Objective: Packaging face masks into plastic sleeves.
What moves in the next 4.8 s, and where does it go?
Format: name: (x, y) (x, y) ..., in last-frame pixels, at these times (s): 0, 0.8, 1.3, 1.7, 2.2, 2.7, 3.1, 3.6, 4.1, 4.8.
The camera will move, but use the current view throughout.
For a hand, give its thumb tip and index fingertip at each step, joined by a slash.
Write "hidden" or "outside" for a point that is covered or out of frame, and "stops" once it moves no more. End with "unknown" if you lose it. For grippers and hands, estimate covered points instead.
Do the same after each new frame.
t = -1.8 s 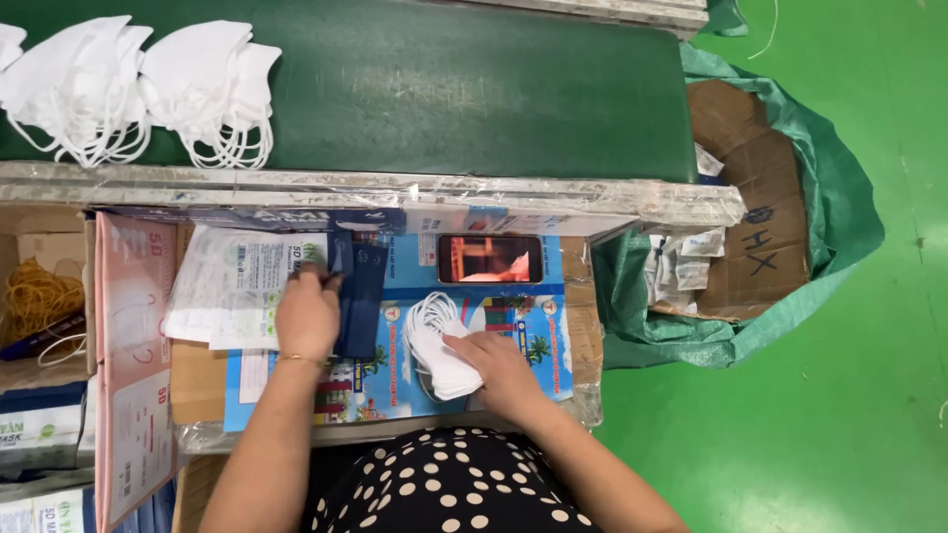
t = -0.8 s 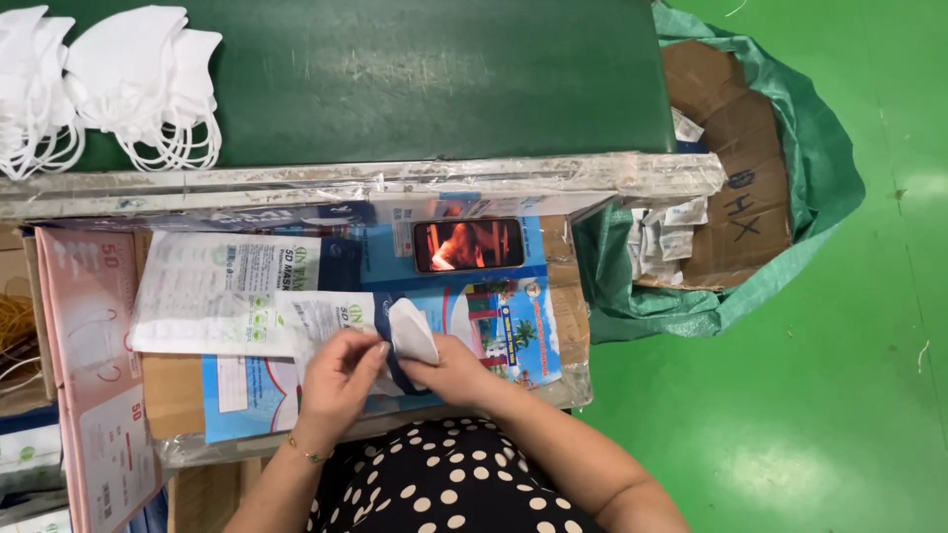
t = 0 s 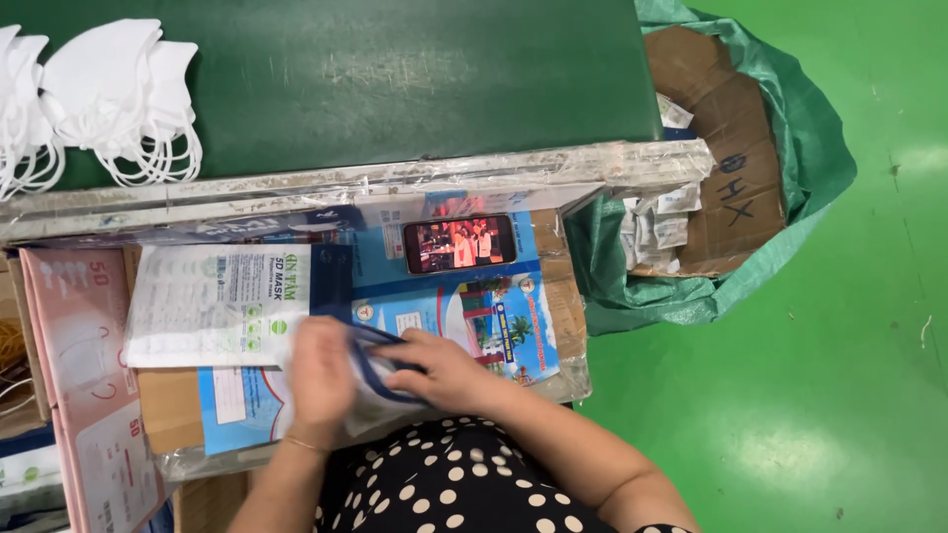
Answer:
stack of white face masks: (124, 92) (124, 92) (263, 74) (416, 312) (409, 351) (424, 341) (461, 357) (403, 379) (406, 322) hidden
white and navy plastic sleeve: (367, 382) (382, 389) (710, 109) hidden hidden hidden hidden hidden hidden hidden
white and navy plastic sleeve: (237, 303) (237, 303) (237, 303) (237, 303) (237, 303) (237, 303) (196, 311) (214, 298) (320, 333) (360, 375)
left hand: (352, 331)/(349, 335) (361, 351)/(365, 343) (268, 103)/(248, 73) (389, 327)/(394, 308) (386, 369)/(398, 317) (405, 368)/(409, 320) (317, 307)/(307, 281) (305, 299)/(295, 307) (382, 348)/(372, 351) (341, 322)/(332, 332)
right hand: (399, 389)/(389, 370) (434, 366)/(438, 356) (462, 333)/(460, 319) (482, 334)/(455, 274) (415, 387)/(417, 311) (418, 356)/(412, 334) (468, 331)/(461, 317) (416, 383)/(405, 360) (398, 337)/(404, 314) (398, 391)/(391, 338)

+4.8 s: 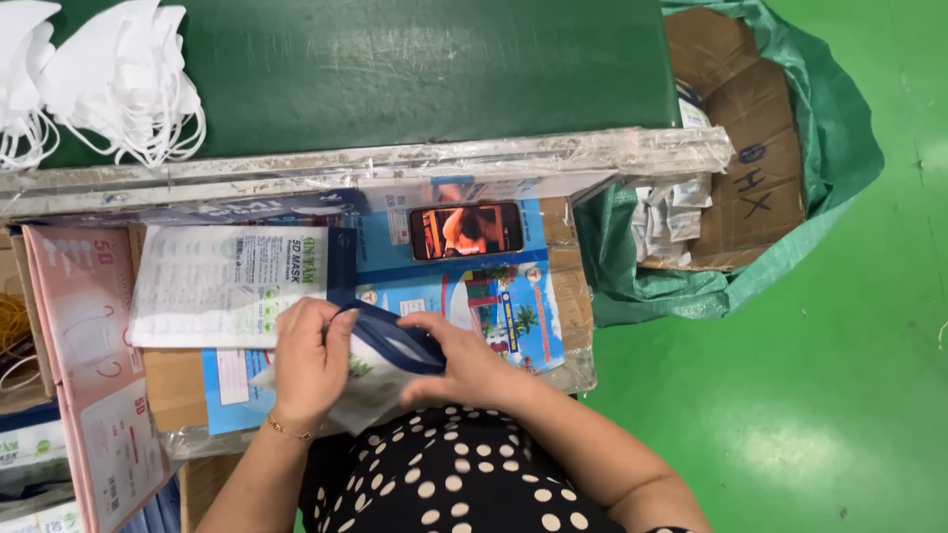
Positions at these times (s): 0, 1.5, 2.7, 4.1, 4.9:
stack of white face masks: (124, 74) (124, 74) (403, 323) (410, 328) (414, 309)
white and navy plastic sleeve: (367, 370) (737, 140) hidden hidden hidden
white and navy plastic sleeve: (241, 286) (241, 286) (241, 286) (224, 293) (337, 297)
left hand: (350, 314)/(340, 323) (235, 168)/(144, 111) (406, 365)/(402, 293) (339, 297)/(326, 283) (387, 347)/(371, 349)
right hand: (405, 385)/(399, 332) (506, 297)/(503, 278) (424, 346)/(423, 299) (467, 359)/(430, 330) (410, 318)/(418, 302)

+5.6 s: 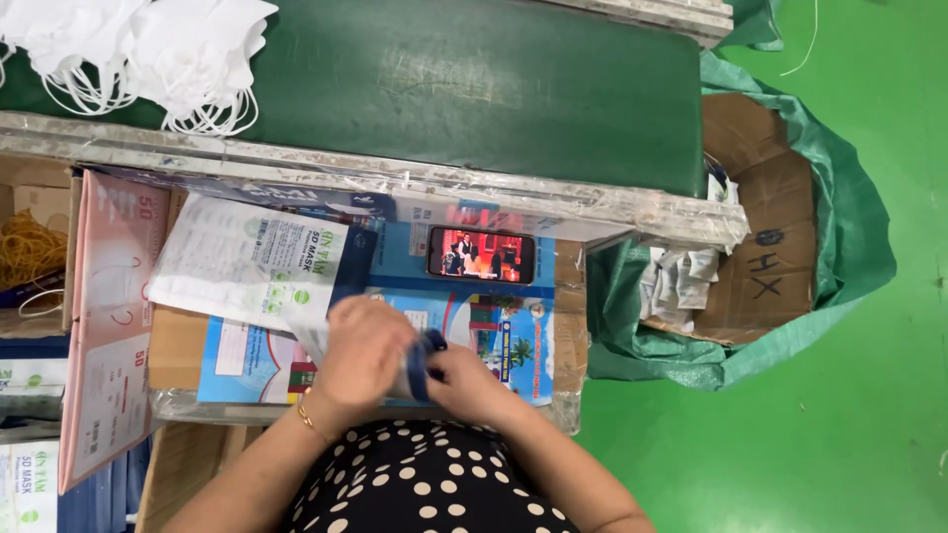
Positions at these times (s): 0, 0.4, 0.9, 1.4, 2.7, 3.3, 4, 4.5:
stack of white face masks: (200, 56) (200, 56) (200, 56) (200, 56) (426, 335) (426, 346) stops
white and navy plastic sleeve: (388, 363) (397, 376) (393, 363) (443, 302) hidden hidden hidden hidden
left hand: (408, 344)/(408, 335) (403, 348)/(394, 339) (392, 347)/(387, 339) (370, 258)/(377, 248) (407, 349)/(426, 294) (385, 342)/(400, 312) (347, 287)/(347, 262) (346, 271)/(334, 271)
right hand: (417, 387)/(422, 384) (426, 381)/(422, 368) (419, 355)/(421, 345) (517, 319)/(520, 319) (426, 361)/(430, 307) (430, 373)/(420, 346) (454, 373)/(429, 341) (453, 369)/(432, 344)

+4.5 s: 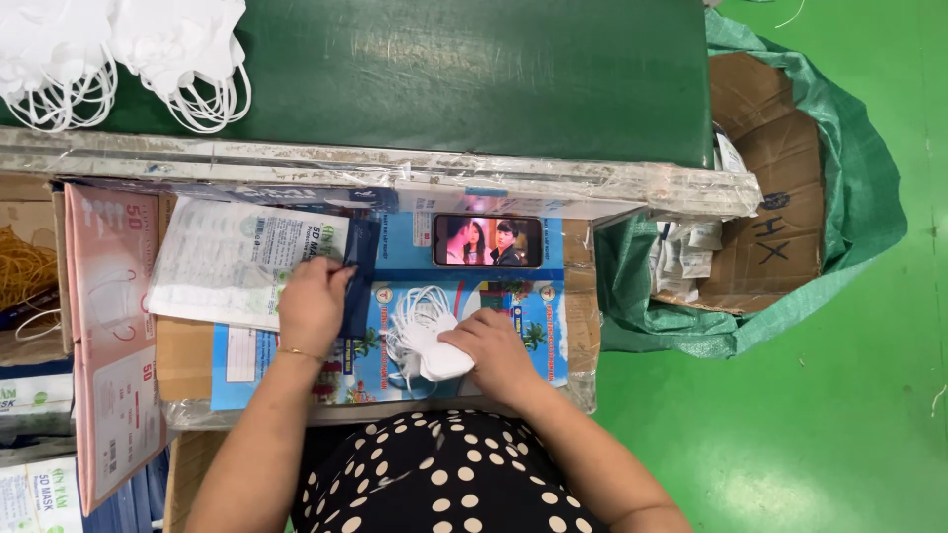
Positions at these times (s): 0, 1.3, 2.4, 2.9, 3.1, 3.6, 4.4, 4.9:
stack of white face masks: (432, 343) (415, 336) hidden hidden hidden hidden hidden hidden
stack of white face masks: (181, 47) (181, 47) (181, 47) (213, 17) (388, 172) (414, 343) (435, 337) (577, 391)
white and navy plastic sleeve: (259, 266) (365, 354) (401, 355) (771, 222) stops
left hand: (349, 268)/(336, 269) (373, 320)/(371, 317) (369, 319)/(381, 308) (205, 45)/(194, 42) (352, 209)/(359, 171) (392, 361)/(408, 304) (415, 347)/(428, 305) (364, 287)/(355, 259)
right hand: (465, 360)/(443, 337) (424, 369)/(407, 349) (477, 337)/(474, 325) (555, 311)/(557, 289) (513, 318)/(535, 267) (435, 364)/(439, 306) (424, 363)/(423, 318) (508, 380)/(491, 352)

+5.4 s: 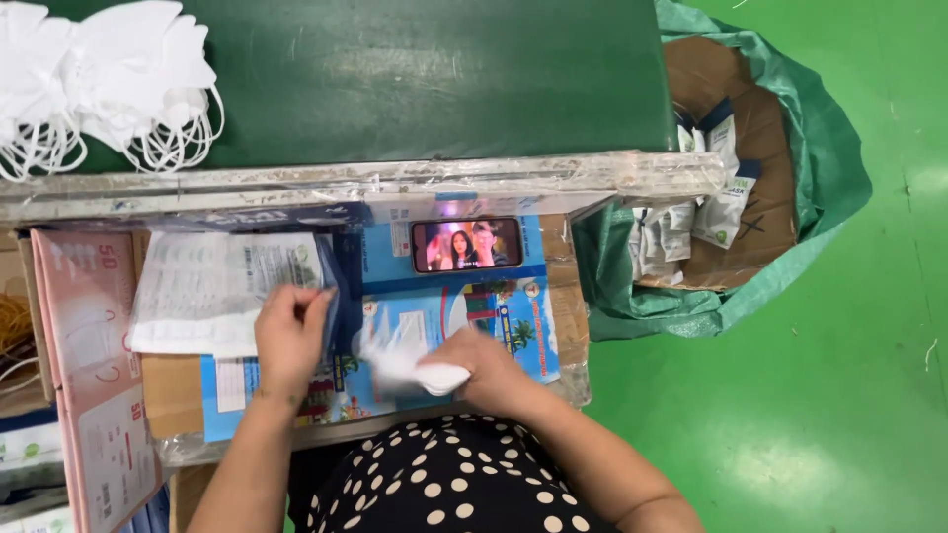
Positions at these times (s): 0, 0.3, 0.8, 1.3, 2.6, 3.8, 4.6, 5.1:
stack of white face masks: (415, 367) (387, 363) (421, 344) hidden hidden hidden hidden hidden
stack of white face masks: (145, 77) (145, 77) (145, 77) (145, 77) (166, 68) (408, 339) (417, 357) (455, 369)
white and navy plastic sleeve: (244, 289) (345, 300) (376, 351) (381, 385) (760, 172) hidden hidden hidden
left hand: (329, 294)/(316, 303) (386, 366)/(374, 347) (397, 348)/(377, 323) (418, 364)/(411, 358) (156, 99)/(143, 82) (383, 364)/(390, 300) (407, 376)/(407, 320) (345, 309)/(336, 280)
right hand: (442, 382)/(425, 366) (410, 358)/(419, 330) (418, 372)/(406, 351) (425, 397)/(419, 394) (533, 303)/(523, 284) (426, 349)/(428, 299) (414, 382)/(411, 344) (473, 351)/(468, 340)

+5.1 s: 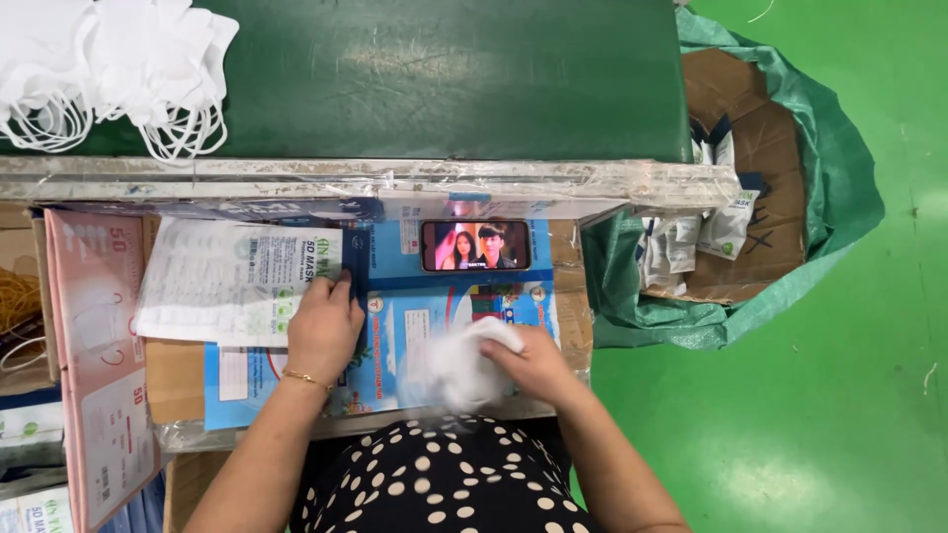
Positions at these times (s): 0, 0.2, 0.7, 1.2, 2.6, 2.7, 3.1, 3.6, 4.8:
stack of white face masks: (467, 367) (451, 331) (390, 359) (424, 331) hidden hidden hidden hidden hidden
stack of white face masks: (166, 68) (166, 68) (166, 68) (166, 68) (166, 68) (166, 68) (166, 68) (166, 68) (405, 333)
white and navy plastic sleeve: (249, 283) (251, 280) (342, 299) (351, 328) (400, 385) (406, 373) (776, 204) hidden hidden
white and navy plastic sleeve: hidden hidden hidden (338, 280) (338, 280) (338, 280) (273, 280) (235, 292) (235, 292)
left hand: (358, 301)/(350, 272) (358, 294)/(350, 271) (396, 352)/(384, 339) (394, 350)/(386, 346) (384, 366)/(385, 355) (372, 344)/(373, 330) (393, 334)/(380, 286) (298, 256)/(258, 199) (394, 341)/(408, 288)
right hand: (484, 350)/(479, 339) (474, 350)/(458, 319) (411, 352)/(420, 316) (421, 364)/(411, 351) (430, 374)/(436, 364) (454, 357)/(456, 346) (547, 302)/(545, 281) (470, 322)/(469, 314) (435, 343)/(426, 305)

